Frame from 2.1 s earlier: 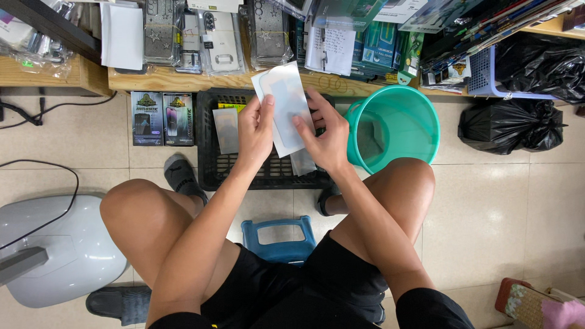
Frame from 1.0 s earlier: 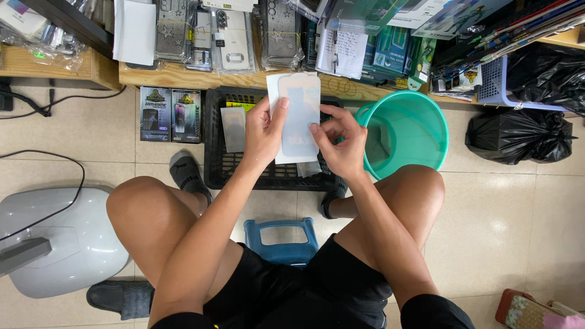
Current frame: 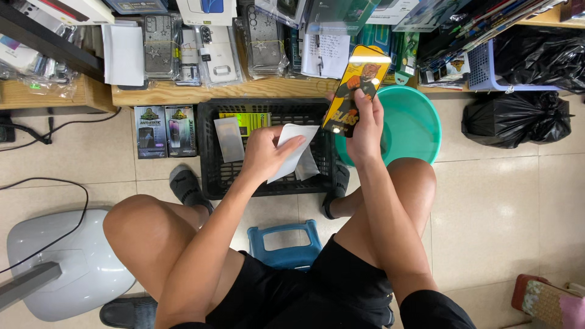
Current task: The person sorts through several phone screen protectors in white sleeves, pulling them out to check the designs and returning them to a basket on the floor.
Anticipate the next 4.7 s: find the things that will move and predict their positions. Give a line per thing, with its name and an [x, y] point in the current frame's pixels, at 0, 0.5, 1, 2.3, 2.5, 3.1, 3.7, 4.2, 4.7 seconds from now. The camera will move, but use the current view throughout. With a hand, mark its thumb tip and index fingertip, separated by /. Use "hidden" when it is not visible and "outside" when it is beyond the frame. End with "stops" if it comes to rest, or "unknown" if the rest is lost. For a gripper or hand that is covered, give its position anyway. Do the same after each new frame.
yellow tiger-print screen protector: [356, 90] [331, 102] [316, 108] hidden hidden hidden hidden hidden hidden
white protector sleeve: [292, 151] [298, 143] [295, 150] [278, 119] [288, 108] [296, 149] [297, 153] [290, 157] [298, 166]
left hand: [304, 138]/[294, 151] [308, 140]/[293, 156] [305, 137]/[293, 157] [269, 118]/[272, 103] [276, 122]/[274, 106] [307, 157]/[307, 147] [331, 171]/[332, 163] [331, 179]/[332, 172] [322, 178]/[322, 168]
right hand: [359, 92]/[356, 79] [324, 106]/[322, 106] [308, 118]/[310, 105] [270, 141]/[296, 101] [267, 136]/[287, 108] [280, 147]/[298, 126] [284, 158]/[305, 140] [274, 152]/[290, 136] [218, 146]/[218, 143]

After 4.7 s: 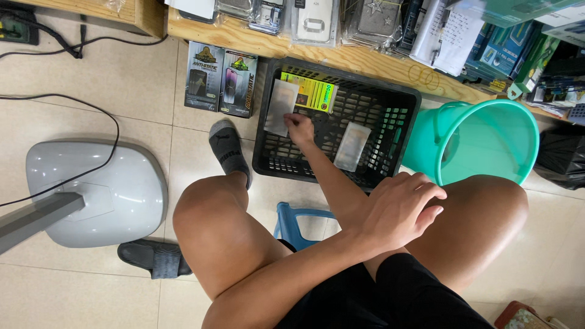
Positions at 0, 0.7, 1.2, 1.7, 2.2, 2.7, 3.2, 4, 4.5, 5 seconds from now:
white protector sleeve: [281, 108] [395, 110] [381, 128] [406, 129] [380, 131] [410, 149] [378, 130] [403, 143] [402, 143] [398, 130]
yellow tiger-print screen protector: hidden hidden hidden [452, 129] [445, 139] [498, 155] [568, 140] [512, 145] [512, 148] [502, 147]
left hand: [437, 209]/[442, 198] [450, 157]/[387, 88] [437, 127]/[376, 80] [418, 164]/[443, 109] [394, 153]/[441, 120] [447, 194]/[462, 133] [420, 133]/[397, 98] [432, 143]/[409, 158] [430, 142]/[411, 155] [422, 132]/[422, 139]
right hand: [281, 113]/[281, 109] [412, 145]/[417, 136] [407, 195]/[412, 176] [484, 145]/[475, 136] [445, 148]/[445, 148] [472, 195]/[493, 121] outside/[570, 107] [559, 142]/[497, 125] [559, 148]/[492, 128] [546, 155]/[478, 125]

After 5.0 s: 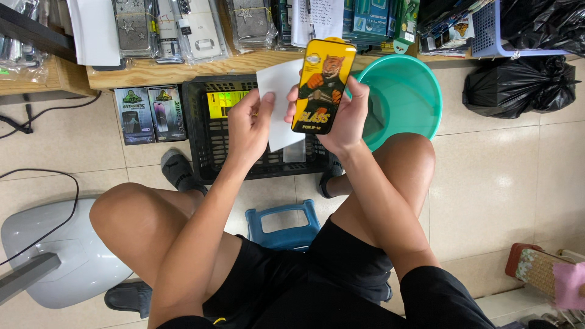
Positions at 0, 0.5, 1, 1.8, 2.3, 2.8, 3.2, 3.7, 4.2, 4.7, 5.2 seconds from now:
white protector sleeve: [280, 105] [267, 98] [265, 99] [262, 96] [277, 100] [293, 109] [298, 114] [297, 129] [294, 128] [283, 114] [287, 120]
yellow tiger-print screen protector: [324, 86] [282, 83] [273, 87] [274, 88] [332, 66] [354, 61] [355, 63] [325, 69] [295, 95] hidden hidden
left hand: [275, 96]/[283, 103] [264, 96]/[274, 88] [251, 84]/[264, 81] [252, 87]/[262, 80] [264, 91]/[274, 97] [291, 114]/[291, 115] [295, 118]/[281, 130] [297, 120]/[288, 134] [297, 117]/[288, 129] [282, 105]/[288, 102] [251, 94]/[261, 94]
right hand: [353, 80]/[302, 75] [273, 113]/[290, 72] [297, 99]/[297, 77] [299, 100]/[300, 78] [332, 79]/[336, 57] [352, 72]/[352, 57] [353, 71]/[352, 58] [319, 87]/[323, 73] [310, 93]/[299, 92] [291, 105]/[291, 87] [295, 109]/[292, 105]

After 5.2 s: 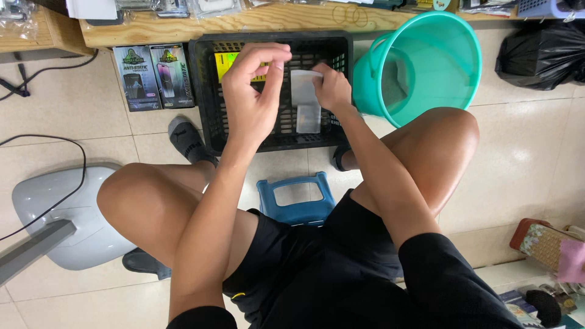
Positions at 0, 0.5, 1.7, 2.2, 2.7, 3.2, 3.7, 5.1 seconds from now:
stack of white-sleeved screen protectors: hidden hidden [267, 45] [278, 66] [297, 66] [296, 66] [301, 56] [297, 53]
left hand: [280, 59]/[292, 61] [278, 69]/[290, 65] [296, 72]/[237, 50] [296, 68]/[291, 60] [323, 89]/[298, 38] [320, 84]/[301, 37] [310, 76]/[299, 40] [314, 77]/[277, 30]
right hand: [315, 76]/[311, 70] [301, 104]/[328, 99] [280, 79]/[289, 81] [297, 129]/[307, 102] [308, 111]/[313, 105] [312, 102]/[314, 103] [338, 80]/[339, 72] [320, 87]/[321, 70]

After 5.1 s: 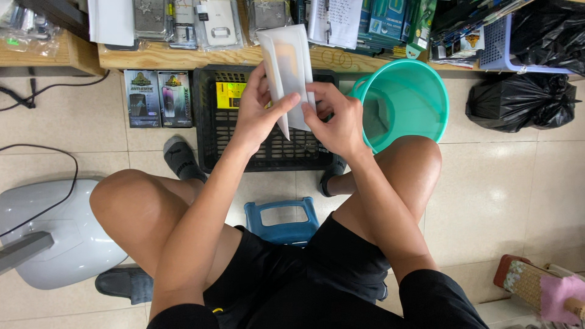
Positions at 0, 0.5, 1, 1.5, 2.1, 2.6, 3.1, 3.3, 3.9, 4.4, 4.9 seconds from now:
stack of white-sleeved screen protectors: [288, 79] [254, 83] [250, 70] [241, 97] [260, 141] [293, 160] [290, 157] [282, 142] [257, 148] [245, 150] [245, 150]
yellow screen protector box: [234, 95] [234, 95] [234, 95] [234, 95] [234, 95] [234, 95] [234, 95] [234, 95] [234, 95] [234, 95] [222, 94]
left hand: [300, 99]/[273, 61] [279, 82]/[241, 63] [279, 85]/[220, 61] [193, 52]/[204, 68] [236, 83]/[245, 119] [278, 121]/[266, 152] [263, 111]/[267, 144] [237, 98]/[252, 122] [288, 126]/[295, 143] [317, 148]/[321, 156] [303, 144]/[306, 151]
right hand: [305, 107]/[306, 93] [274, 131]/[273, 101] [278, 111]/[284, 118] [263, 132]/[262, 136] [280, 156]/[286, 161] [309, 154]/[307, 153] [298, 151]/[301, 154] [294, 143]/[292, 145] [260, 143]/[269, 140] [250, 111]/[257, 104] [248, 99]/[254, 103]

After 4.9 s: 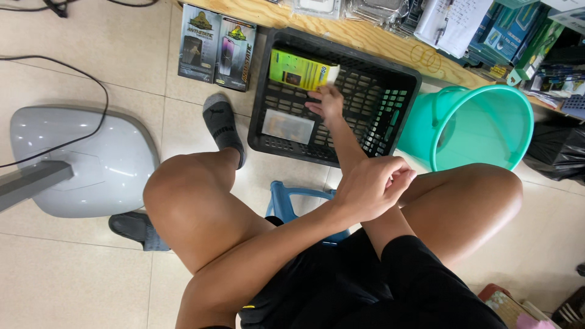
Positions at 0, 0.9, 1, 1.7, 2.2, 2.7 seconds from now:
yellow screen protector box: [303, 72] [467, 172] [476, 168] [426, 111] [338, 96] [338, 96]
left hand: [413, 177]/[408, 181] [401, 125]/[396, 102] [408, 136]/[406, 117] [384, 113]/[380, 91] [375, 133]/[380, 127] [403, 173]/[397, 169]
right hand: [324, 83]/[324, 85] [486, 135]/[506, 114] [499, 130]/[520, 104] [462, 111]/[469, 86] [361, 101]/[362, 100] [442, 37]/[447, 43]

